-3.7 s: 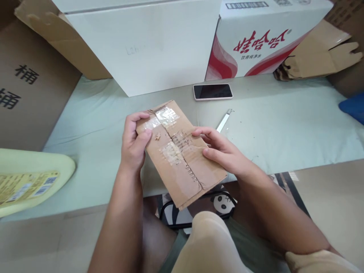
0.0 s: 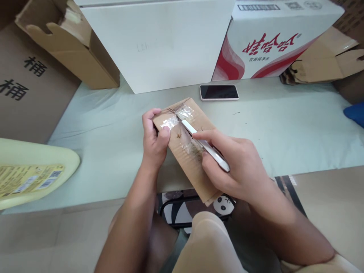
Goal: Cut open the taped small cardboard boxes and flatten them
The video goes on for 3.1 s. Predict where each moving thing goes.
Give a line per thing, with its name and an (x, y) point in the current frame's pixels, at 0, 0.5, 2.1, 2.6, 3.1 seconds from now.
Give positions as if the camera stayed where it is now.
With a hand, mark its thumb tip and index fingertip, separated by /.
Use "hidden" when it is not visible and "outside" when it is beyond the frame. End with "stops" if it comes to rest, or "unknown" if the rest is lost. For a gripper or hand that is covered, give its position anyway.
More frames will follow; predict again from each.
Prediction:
small taped cardboard box: (191, 150) (191, 151) hidden (150, 128) (191, 120)
white utility knife: (204, 144) (212, 139) (217, 126) (220, 125) hidden
right hand: (209, 153)/(194, 142) (214, 148)/(202, 138) (215, 138)/(211, 138) (220, 140)/(195, 136) (211, 151)/(208, 133)

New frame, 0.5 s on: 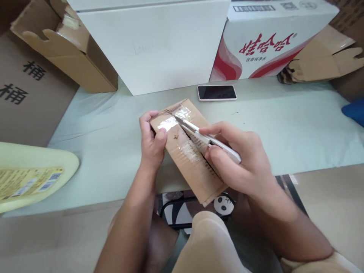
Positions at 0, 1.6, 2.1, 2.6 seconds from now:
small taped cardboard box: (188, 152) hidden (146, 130) (188, 121)
white utility knife: (208, 140) (215, 126) (216, 126) hidden
right hand: (210, 148)/(198, 139) (213, 138)/(209, 138) (216, 141)/(192, 137) (208, 152)/(205, 134)

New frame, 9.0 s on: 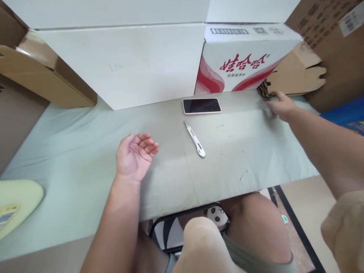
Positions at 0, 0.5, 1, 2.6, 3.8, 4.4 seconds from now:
small taped cardboard box: (45, 74) (45, 74) (32, 65) (169, 210) (171, 185) (167, 206)
left hand: (133, 130)/(145, 136) (80, 141)/(99, 147) (53, 149)/(76, 152) (87, 173)/(102, 152) (131, 151)/(110, 149) (112, 153)/(125, 172)
right hand: (264, 105)/(271, 98) (188, 103)/(179, 101) (48, 92)/(53, 91) (258, 166)/(234, 178) (222, 196)/(220, 139) outside/(198, 183)

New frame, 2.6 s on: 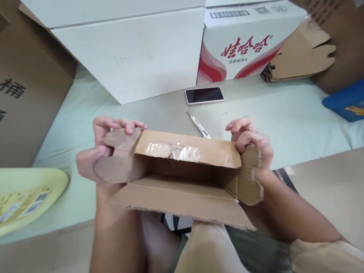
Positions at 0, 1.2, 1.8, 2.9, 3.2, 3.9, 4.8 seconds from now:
small taped cardboard box: (179, 174) (179, 160) (176, 172) (178, 152) (161, 141) (166, 149) (187, 161)
left hand: (107, 147)/(116, 132) (140, 134)/(122, 133) (125, 132)/(137, 152) (144, 157)/(136, 149) (117, 148)/(113, 142) (120, 131)/(147, 137) (150, 140)/(145, 118)
right hand: (259, 138)/(237, 155) (226, 169)/(223, 120) (252, 234)/(203, 159) (229, 141)/(218, 120) (217, 136)/(196, 132) (202, 157)/(195, 126) (205, 158)/(194, 145)

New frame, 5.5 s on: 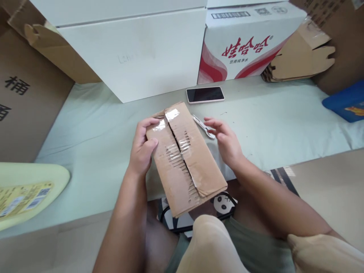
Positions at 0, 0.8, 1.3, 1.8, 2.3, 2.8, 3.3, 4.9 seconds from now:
white utility knife: (204, 127) (229, 96) (202, 134) (202, 141) (197, 141) (200, 140) (203, 141) (199, 131)
left hand: (159, 139)/(157, 123) (163, 135)/(162, 123) (164, 136)/(163, 124) (163, 137)/(163, 124) (164, 137)/(163, 125) stops
right hand: (212, 135)/(203, 126) (224, 119)/(224, 106) (196, 139)/(188, 129) (192, 143)/(191, 140) (191, 145)/(188, 141) (191, 144)/(190, 140) (192, 145)/(192, 142) (197, 144)/(195, 137)

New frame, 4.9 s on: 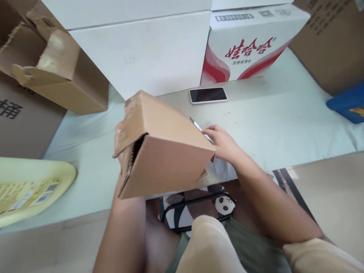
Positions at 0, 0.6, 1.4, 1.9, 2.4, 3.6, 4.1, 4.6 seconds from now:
small taped cardboard box: hidden (171, 132) (176, 122) (178, 125) (165, 137) outside (302, 63) (289, 62)
right hand: (200, 143)/(198, 136) (204, 127)/(202, 117) (196, 138)/(201, 123) (221, 119)/(213, 119) (224, 122)/(212, 122) (347, 113)/outside (281, 78)/(283, 80) (266, 82)/(266, 81)

